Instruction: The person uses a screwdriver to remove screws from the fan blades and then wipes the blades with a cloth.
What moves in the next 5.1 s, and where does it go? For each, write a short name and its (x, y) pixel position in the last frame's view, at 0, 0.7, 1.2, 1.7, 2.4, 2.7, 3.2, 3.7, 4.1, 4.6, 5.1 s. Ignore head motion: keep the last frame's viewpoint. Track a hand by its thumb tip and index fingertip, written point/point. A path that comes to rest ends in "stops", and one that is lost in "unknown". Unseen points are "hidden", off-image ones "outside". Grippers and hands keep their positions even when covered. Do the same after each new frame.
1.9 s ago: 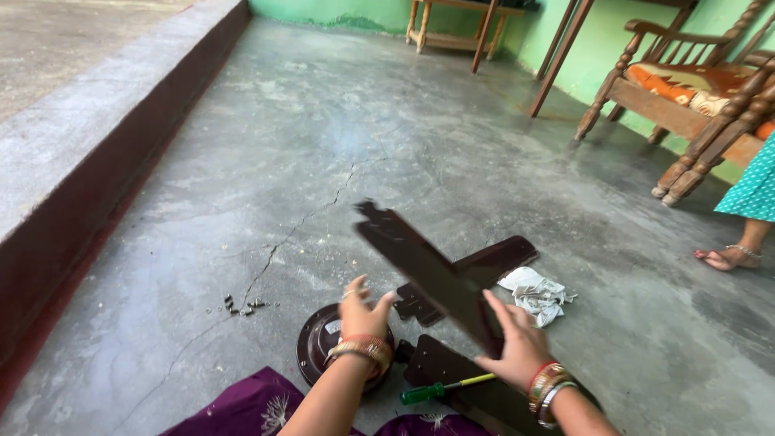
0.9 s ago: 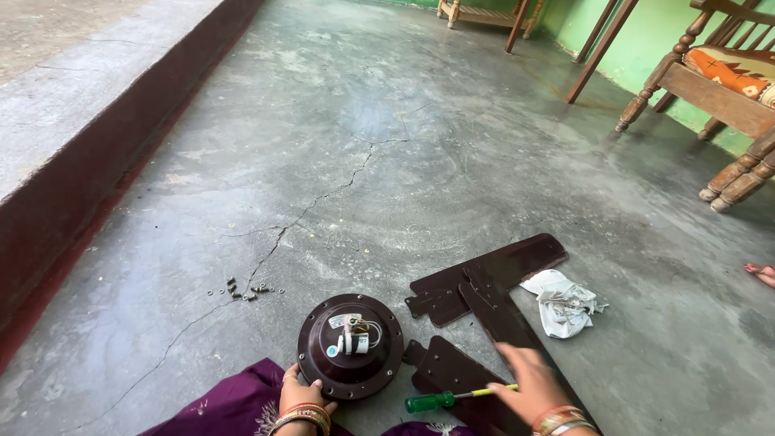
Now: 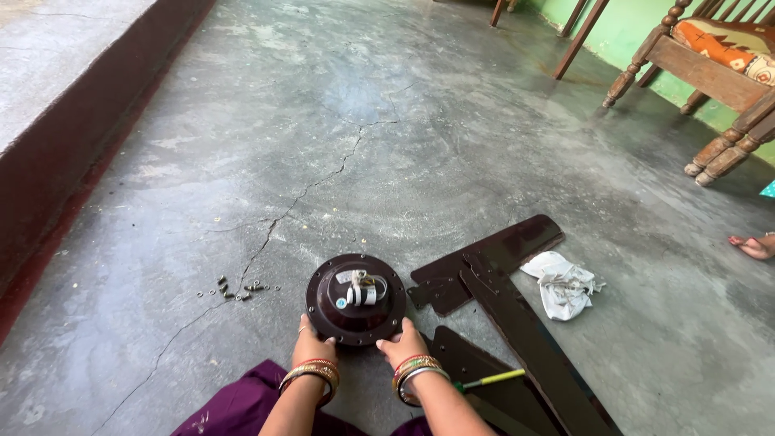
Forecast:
white cloth: (561, 285) (561, 285) (561, 285) (561, 285) (551, 280) (547, 267) (504, 284) (428, 317) (413, 351) (474, 350) (539, 371)
left hand: (330, 339)/(301, 314) (413, 384)/(394, 308) (436, 391)/(429, 321) (428, 358)/(417, 297) (426, 345)/(413, 287) (439, 335)/(424, 281) (477, 320)/(441, 251) (421, 279)/(417, 280) (411, 373)/(382, 305) (393, 387)/(370, 334) (384, 361)/(361, 324)
right hand: (378, 343)/(396, 317) (497, 380)/(511, 316) (523, 363)/(534, 315) (526, 322)/(540, 303) (557, 305)/(566, 292) (570, 255)/(566, 245) (624, 230)/(614, 230) (488, 320)/(446, 309) (422, 339)/(408, 302) (500, 289)/(490, 291) (528, 316)/(527, 283)

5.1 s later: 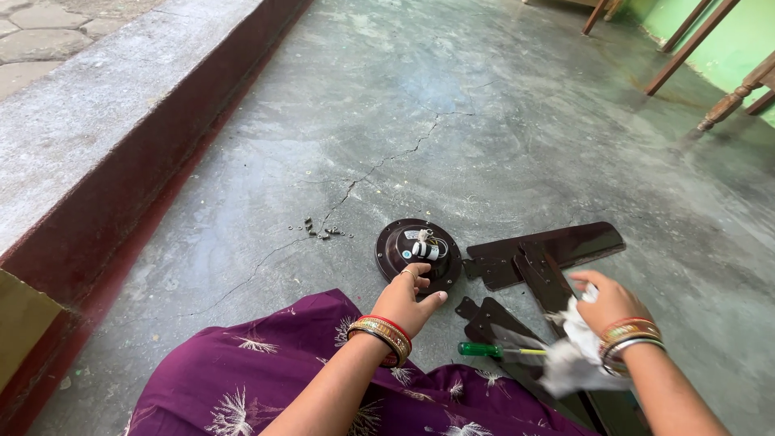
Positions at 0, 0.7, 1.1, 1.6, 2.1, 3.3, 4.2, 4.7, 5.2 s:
dark brown fan blade: (564, 310) (564, 310) (564, 312) (592, 296) (426, 221) (412, 227) (399, 212) (389, 222) (421, 202)
white cloth: (579, 354) (603, 373) (592, 373) (622, 364) (539, 310) (296, 238) (290, 232) (504, 180) (330, 216)
left hand: (443, 297)/(426, 267) (442, 273)/(427, 257) (444, 269)/(430, 253) (420, 262)/(409, 248) (394, 215)/(406, 220) (275, 255)/(290, 234) (249, 245)/(287, 231) (249, 243)/(287, 241) (242, 243)/(283, 235)
right hand: (578, 302)/(583, 273) (569, 352)/(625, 347) (566, 358)/(622, 341) (597, 375)/(641, 319) (507, 323)/(501, 216) (236, 273)/(258, 229) (271, 289)/(268, 206) (478, 186)/(511, 147) (315, 259)/(326, 189)

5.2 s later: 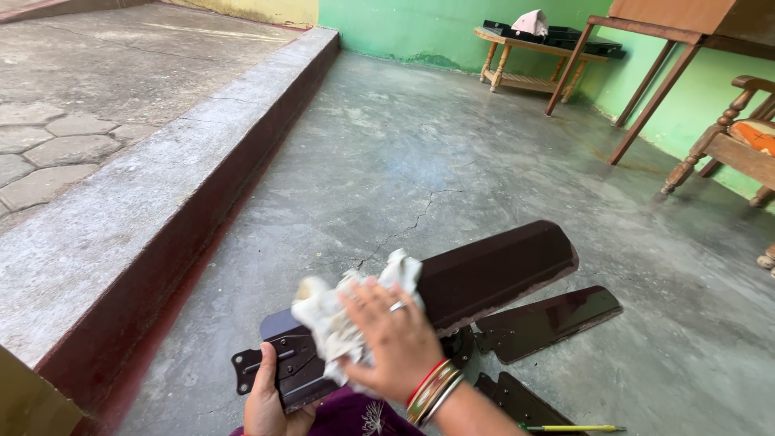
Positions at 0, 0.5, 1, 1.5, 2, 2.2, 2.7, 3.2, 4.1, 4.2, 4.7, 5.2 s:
dark brown fan blade: (430, 294) (409, 319) (446, 297) (461, 360) (448, 335) (421, 329) (434, 339) (420, 331) (428, 352) (425, 351) (418, 351) (393, 330)
white cloth: (349, 315) (540, 258) (369, 306) (437, 316) (394, 349) (405, 351) (324, 330) (362, 324) (321, 326) (313, 326) (311, 330) (449, 303)
left hand: (263, 346)/(300, 334) (264, 342)/(294, 336) (283, 325)/(318, 321) (289, 324)/(309, 330) (261, 341)/(315, 327) (279, 353)/(313, 334) (273, 356)/(310, 333) (252, 358)/(293, 339) (274, 355)/(310, 340) (277, 356)/(310, 340) (273, 353)/(309, 340) (245, 349)/(286, 332)
right hand: (337, 359)/(344, 290) (528, 265)/(551, 234) (353, 354)/(356, 280) (426, 323)/(439, 301) (400, 358)/(397, 344) (408, 370)/(412, 324) (289, 381)/(313, 305) (342, 366)/(348, 314) (271, 363)/(282, 299) (262, 361)/(269, 300) (283, 339)/(308, 296) (412, 305)/(430, 268)

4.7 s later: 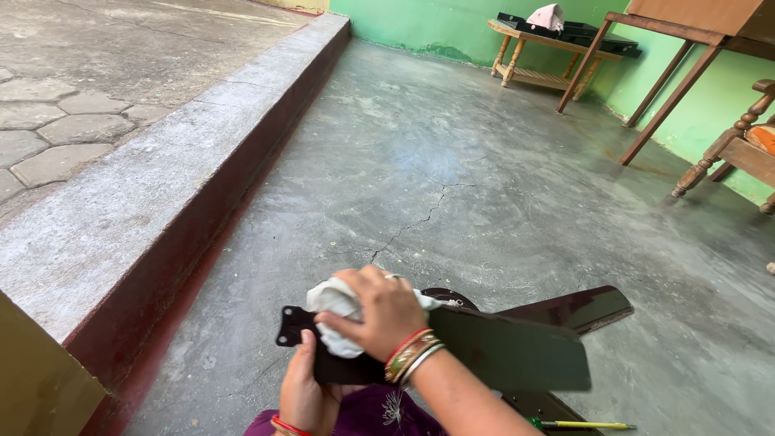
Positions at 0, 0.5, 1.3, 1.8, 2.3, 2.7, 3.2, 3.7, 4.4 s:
dark brown fan blade: (446, 339) (420, 317) (418, 307) (430, 288) (405, 293) (382, 304) (340, 319) (355, 317) (304, 280)
white cloth: (345, 312) (478, 293) (469, 300) (479, 313) (506, 295) (480, 278) (433, 336) (461, 370) (378, 305)
left hand: (303, 333)/(337, 323) (276, 328)/(315, 314) (271, 325)/(313, 309) (275, 292)/(310, 292) (372, 302)/(380, 284) (348, 309)/(361, 302) (303, 322)/(330, 311) (319, 318)/(347, 311) (333, 345)/(316, 313)
right hand: (320, 320)/(341, 280) (441, 294)/(459, 258) (462, 326)/(446, 279) (495, 323)/(480, 295) (480, 307)/(476, 296) (467, 284)/(469, 264) (421, 357)/(438, 305) (446, 380)/(443, 363) (358, 301)/(361, 289)

